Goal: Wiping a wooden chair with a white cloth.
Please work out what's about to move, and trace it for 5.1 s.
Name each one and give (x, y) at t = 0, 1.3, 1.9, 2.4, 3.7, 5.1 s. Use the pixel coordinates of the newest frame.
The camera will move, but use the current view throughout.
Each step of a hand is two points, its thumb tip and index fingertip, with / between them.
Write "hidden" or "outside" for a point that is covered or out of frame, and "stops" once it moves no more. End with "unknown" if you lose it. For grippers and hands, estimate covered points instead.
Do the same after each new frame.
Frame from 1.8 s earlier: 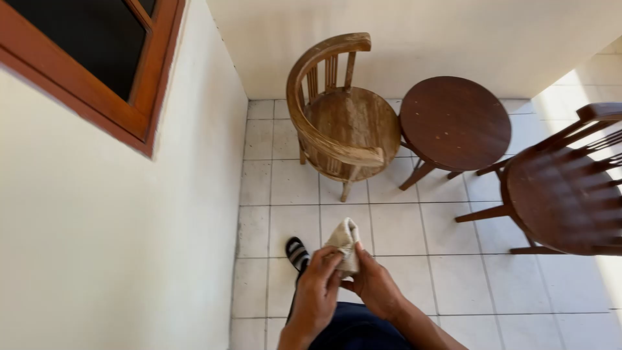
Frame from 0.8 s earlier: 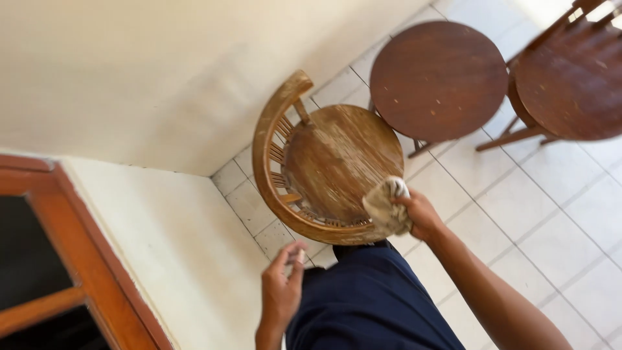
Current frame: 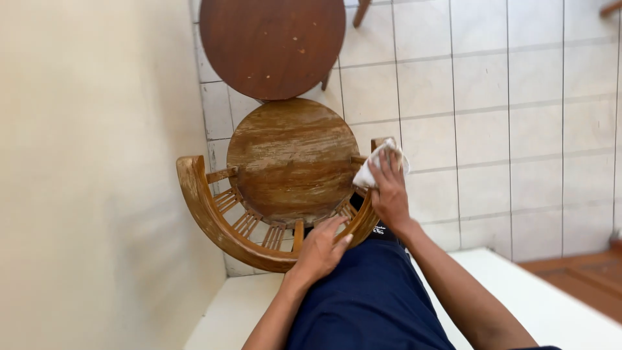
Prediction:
white cloth: (379, 164) (382, 131) (367, 130) (384, 171) stops
left hand: (349, 236)/(344, 216) (370, 198)/(355, 189) (374, 185)/(352, 183) (363, 189)/(354, 184) (421, 201)/(389, 174) (402, 198)/(377, 172)
right hand: (377, 185)/(371, 160) (375, 135)/(382, 113) (369, 133)/(371, 121) (384, 191)/(372, 172) (386, 197)/(385, 173) (380, 200)/(382, 172)

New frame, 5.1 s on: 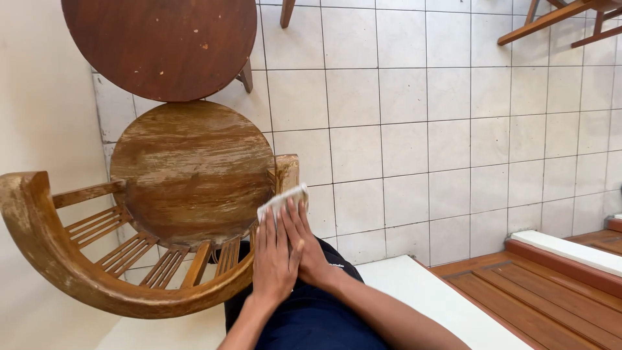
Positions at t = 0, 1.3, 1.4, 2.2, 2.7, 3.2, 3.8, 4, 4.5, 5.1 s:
white cloth: (284, 205) (288, 206) (281, 245) (268, 253) (291, 197) (281, 159) (289, 203) (281, 164) (283, 223) (229, 289)
left hand: (301, 243)/(278, 211) (305, 252)/(281, 214) (299, 287)/(275, 248) (283, 293)/(258, 257) (314, 241)/(285, 208) (301, 190)/(279, 161) (298, 254)/(280, 216) (285, 204)/(267, 173) (311, 271)/(280, 234) (260, 337)/(225, 309)
right hand: (279, 243)/(282, 212) (284, 249)/(286, 215) (287, 284)/(284, 252) (285, 285)/(273, 254) (288, 235)/(290, 202) (287, 170)/(286, 151) (288, 241)/(289, 208) (276, 193)/(272, 163) (293, 257)/(281, 227) (251, 321)/(228, 295)

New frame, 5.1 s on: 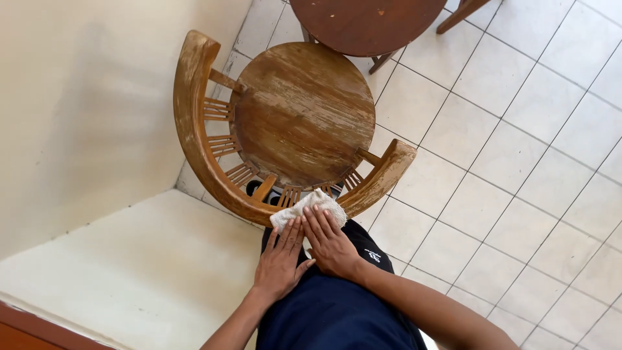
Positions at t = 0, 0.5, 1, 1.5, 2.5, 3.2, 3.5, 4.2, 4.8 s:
white cloth: (309, 211) (348, 199) (349, 207) (277, 227) (285, 228) (223, 215) (191, 186) (188, 178) (180, 175)
left hand: (315, 260)/(302, 223) (356, 250)/(344, 210) (357, 257)/(345, 217) (290, 270)/(268, 240) (299, 270)/(274, 238) (233, 248)/(219, 218) (198, 219)/(194, 184) (171, 217)/(180, 181) (172, 206)/(172, 174)
right hand: (307, 247)/(305, 215) (343, 245)/(351, 207) (358, 247)/(353, 214) (292, 265)/(272, 239) (315, 263)/(292, 233) (256, 255)/(232, 223) (216, 224)/(199, 189) (207, 230)/(199, 189) (197, 220)/(179, 183)

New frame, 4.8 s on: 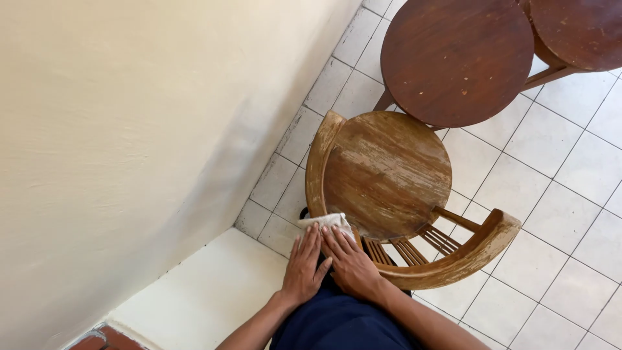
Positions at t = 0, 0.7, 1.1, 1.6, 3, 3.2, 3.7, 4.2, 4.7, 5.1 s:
white cloth: (326, 227) (326, 212) (330, 136) (334, 111) (332, 99) (331, 105) (332, 102) (310, 170) (310, 179) (316, 152)
left hand: (331, 256)/(318, 225) (335, 242)/(325, 211) (328, 163)/(325, 136) (331, 133)/(333, 111) (331, 112)/(330, 95) (330, 112)/(331, 102) (327, 120)/(328, 100) (299, 198)/(303, 170) (310, 209)/(309, 183) (317, 175)/(311, 152)
right hand: (334, 268)/(322, 233) (325, 263)/(328, 222) (313, 184)/(325, 147) (315, 150)/(331, 117) (311, 135)/(327, 101) (310, 141)/(324, 106) (311, 143)/(325, 108) (288, 217)/(304, 183) (299, 233)/(310, 194) (312, 198)/(311, 165)

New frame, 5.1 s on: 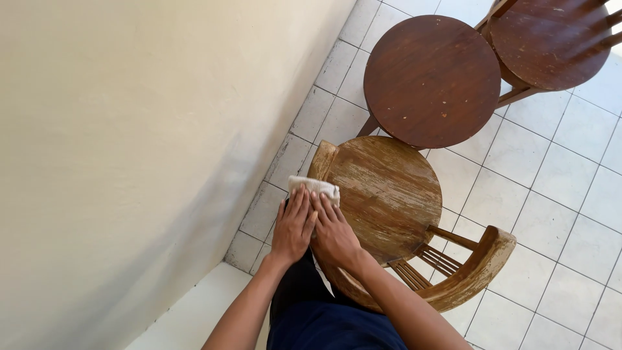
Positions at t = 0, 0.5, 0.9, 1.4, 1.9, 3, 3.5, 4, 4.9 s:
white cloth: (314, 191) (339, 266) (324, 243) (318, 202) (317, 222) (311, 219) (309, 207) (317, 190) (352, 294)
left hand: (317, 216)/(308, 191) (353, 306)/(346, 273) (339, 272)/(330, 242) (324, 230)/(322, 201) (308, 243)/(320, 219) (316, 237)/(303, 218) (319, 220)/(297, 215) (324, 205)/(315, 188) (345, 307)/(345, 286)
right hand: (312, 237)/(310, 204) (354, 320)/(348, 280) (330, 307)/(331, 267) (299, 259)/(314, 222) (292, 277)/(317, 237) (288, 252)/(302, 234) (292, 236)/(304, 226) (290, 221)/(313, 195) (364, 311)/(353, 296)

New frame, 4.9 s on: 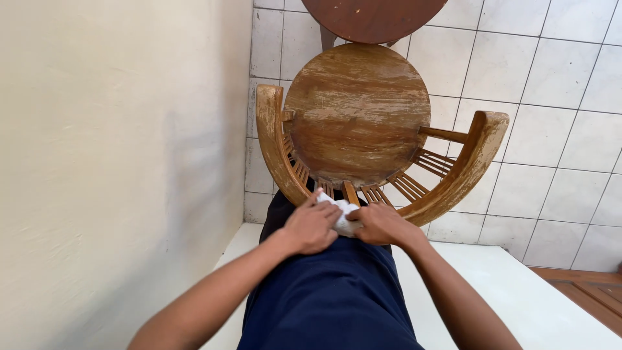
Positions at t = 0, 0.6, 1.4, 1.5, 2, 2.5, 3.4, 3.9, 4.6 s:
white cloth: (341, 215) (358, 216) (398, 215) (376, 220) (397, 218) (366, 218) (461, 182) (426, 208) (440, 194)
left hand: (336, 229)/(334, 209) (349, 231)/(349, 217) (385, 238)/(390, 215) (363, 240)/(363, 224) (382, 242)/(382, 212) (361, 234)/(353, 208) (450, 213)/(439, 192) (420, 232)/(407, 211) (442, 221)/(431, 206)
right hand: (355, 228)/(343, 216) (384, 227)/(367, 220) (414, 226)/(399, 218) (392, 233)/(379, 219) (397, 244)/(394, 211) (365, 247)/(366, 211) (470, 201)/(453, 181) (450, 228)/(429, 200) (454, 218)/(437, 186)

